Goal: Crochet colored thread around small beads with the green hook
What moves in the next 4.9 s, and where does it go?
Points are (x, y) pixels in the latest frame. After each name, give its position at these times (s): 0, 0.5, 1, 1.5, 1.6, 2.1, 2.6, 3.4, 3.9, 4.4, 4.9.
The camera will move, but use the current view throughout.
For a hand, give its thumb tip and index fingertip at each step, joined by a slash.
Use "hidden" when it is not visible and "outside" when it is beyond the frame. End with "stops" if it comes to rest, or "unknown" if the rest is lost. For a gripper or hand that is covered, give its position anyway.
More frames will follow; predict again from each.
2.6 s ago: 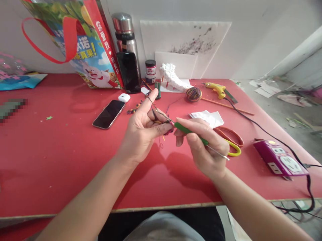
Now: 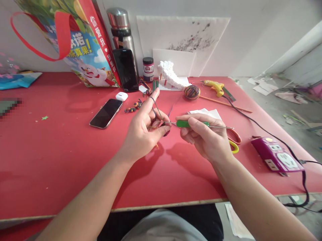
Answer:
green-handled crochet hook: (192, 125) (195, 116) (195, 117) (187, 109) (182, 110) (180, 114) (183, 115) (181, 116) (179, 123) (179, 122) (179, 129)
multicolored crochet work with orange tail: (165, 129) (168, 120) (167, 122) (158, 114) (156, 114) (156, 118) (158, 119) (159, 120) (160, 122) (158, 123) (160, 125)
left hand: (174, 128)/(169, 91) (169, 111)/(165, 91) (177, 115)/(172, 99) (165, 118)/(173, 102) (163, 118)/(171, 104) (165, 118)/(170, 110) (163, 113)/(170, 108) (163, 112)/(159, 96) (165, 113)/(146, 92) (164, 111)/(148, 91) (168, 113)/(151, 89)
right hand: (187, 118)/(180, 119) (193, 110)/(185, 112) (195, 110)/(187, 113) (183, 101)/(176, 107) (180, 103)/(174, 109) (178, 107)/(174, 115) (180, 108)/(174, 112) (181, 109)/(173, 109) (176, 120)/(165, 113) (178, 122)/(167, 110) (172, 131)/(165, 110)

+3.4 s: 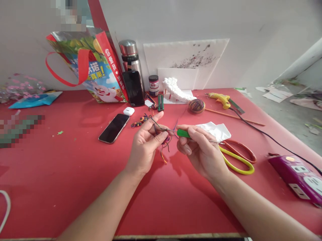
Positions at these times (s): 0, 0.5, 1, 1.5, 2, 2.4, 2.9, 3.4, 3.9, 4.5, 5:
green-handled crochet hook: (188, 135) (186, 143) (186, 143) (186, 151) (189, 144) (193, 144) (199, 144) (199, 140) (195, 138) (186, 151) (185, 153)
multicolored crochet work with orange tail: (166, 138) (166, 139) (164, 141) (167, 144) (163, 145) (160, 145) (154, 146) (161, 150) (167, 143) stops
left hand: (169, 131)/(165, 114) (172, 131)/(153, 109) (170, 131)/(155, 108) (175, 133)/(158, 107) (169, 134)/(160, 108) (167, 136)/(160, 107) (163, 139)/(169, 112) (169, 140)/(175, 116) (171, 132)/(167, 112) (172, 133)/(156, 108) (173, 134)/(155, 107)
right hand: (187, 128)/(179, 127) (183, 139)/(172, 133) (185, 142)/(174, 131) (179, 151)/(171, 133) (186, 143)/(175, 133) (191, 141)/(178, 134) (195, 139)/(183, 135) (196, 132)/(184, 134) (192, 131)/(181, 132) (181, 150)/(170, 135) (181, 151)/(170, 135)

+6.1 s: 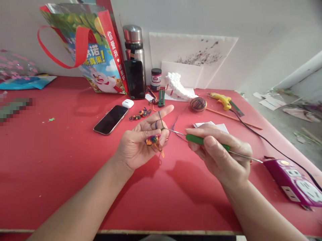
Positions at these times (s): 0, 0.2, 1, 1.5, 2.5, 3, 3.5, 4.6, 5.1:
green-handled crochet hook: (207, 143) (209, 142) (201, 137) (195, 139) (189, 143) (197, 142) (202, 141) (197, 136) (197, 136)
multicolored crochet work with orange tail: (152, 140) (152, 140) (171, 140) (172, 145) (164, 142) (159, 142) (153, 142) (168, 141) (170, 141)
left hand: (165, 132)/(173, 102) (165, 133)/(176, 105) (177, 131)/(173, 104) (181, 135)/(174, 117) (175, 131)/(164, 102) (170, 131)/(170, 108) (164, 135)/(172, 110) (175, 131)/(173, 114) (180, 133)/(173, 114)
right hand: (204, 139)/(191, 130) (205, 137)/(192, 131) (198, 129)/(186, 128) (192, 130)/(182, 130) (187, 141)/(175, 130) (195, 137)/(182, 131) (199, 135)/(187, 133) (194, 128)/(184, 127) (194, 127)/(184, 127)

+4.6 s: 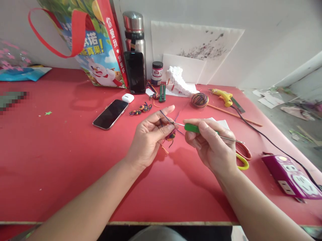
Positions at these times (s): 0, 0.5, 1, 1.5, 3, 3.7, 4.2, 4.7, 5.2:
green-handled crochet hook: (200, 131) (200, 130) (200, 139) (196, 137) (177, 157) (177, 154) (175, 152) stops
multicolored crochet work with orange tail: (171, 135) (172, 136) (173, 143) (170, 142) (157, 148) (160, 143) stops
small dark multicolored crocheted piece: (142, 108) (142, 108) (142, 108) (142, 108) (161, 99) (163, 107) (170, 108) (170, 114) (166, 118)
left hand: (178, 126)/(175, 108) (183, 127)/(176, 108) (189, 134)/(183, 114) (182, 131)/(182, 124) (167, 141)/(169, 141) (171, 136)/(169, 141) (168, 135)/(167, 138) stops
right hand: (198, 122)/(187, 122) (198, 121)/(187, 122) (185, 134)/(178, 132) (181, 133)/(177, 130) (161, 104)/(164, 102) (162, 110)/(162, 110) (171, 110)/(169, 111) (168, 116)/(167, 113) (162, 109)/(167, 118)

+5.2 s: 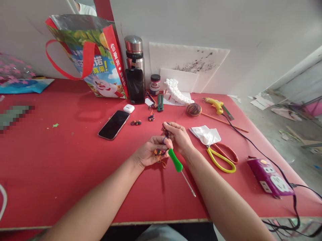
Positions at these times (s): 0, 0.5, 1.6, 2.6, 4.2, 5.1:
green-handled crochet hook: (175, 160) (175, 153) (177, 161) (177, 164) (178, 175) (177, 169)
multicolored crochet work with orange tail: (159, 153) (159, 149) (161, 153) (161, 156) (163, 162) (162, 158)
small dark multicolored crocheted piece: (166, 132) (166, 135) (167, 128) (150, 123) stops
left hand: (169, 147)/(167, 148) (169, 144)/(166, 143) (171, 149)/(169, 149) (170, 151)/(170, 150) (174, 159)/(171, 158) (173, 154)/(170, 154)
right hand: (162, 123)/(166, 129) (167, 137)/(164, 140) (166, 129)/(165, 132) (153, 122)/(145, 120) unknown

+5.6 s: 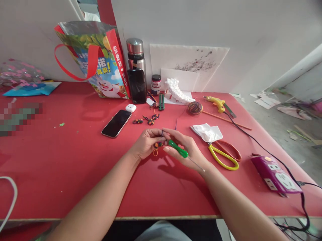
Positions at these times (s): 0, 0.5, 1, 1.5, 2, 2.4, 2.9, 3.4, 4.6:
green-handled crochet hook: (178, 149) (182, 145) (179, 139) (181, 141) (183, 140) (180, 140) (179, 138) (181, 136) (183, 135)
multicolored crochet work with orange tail: (159, 145) (162, 144) (161, 141) (167, 139) (168, 138) (167, 138) (168, 136) (168, 134) (169, 133)
left hand: (170, 138)/(167, 138) (173, 137)/(170, 138) (169, 134)/(168, 134) (173, 134)/(169, 124) (174, 135)/(168, 125) (173, 135)/(165, 122) (172, 137)/(165, 121) (170, 132)/(164, 120) (174, 135)/(170, 124)
right hand: (164, 148)/(160, 131) (168, 139)/(164, 132) (171, 135)/(167, 129) (172, 136)/(166, 133) (173, 134)/(167, 133) (169, 134)/(163, 133) (170, 134)/(165, 132) (172, 133)/(169, 129) (172, 134)/(175, 128)

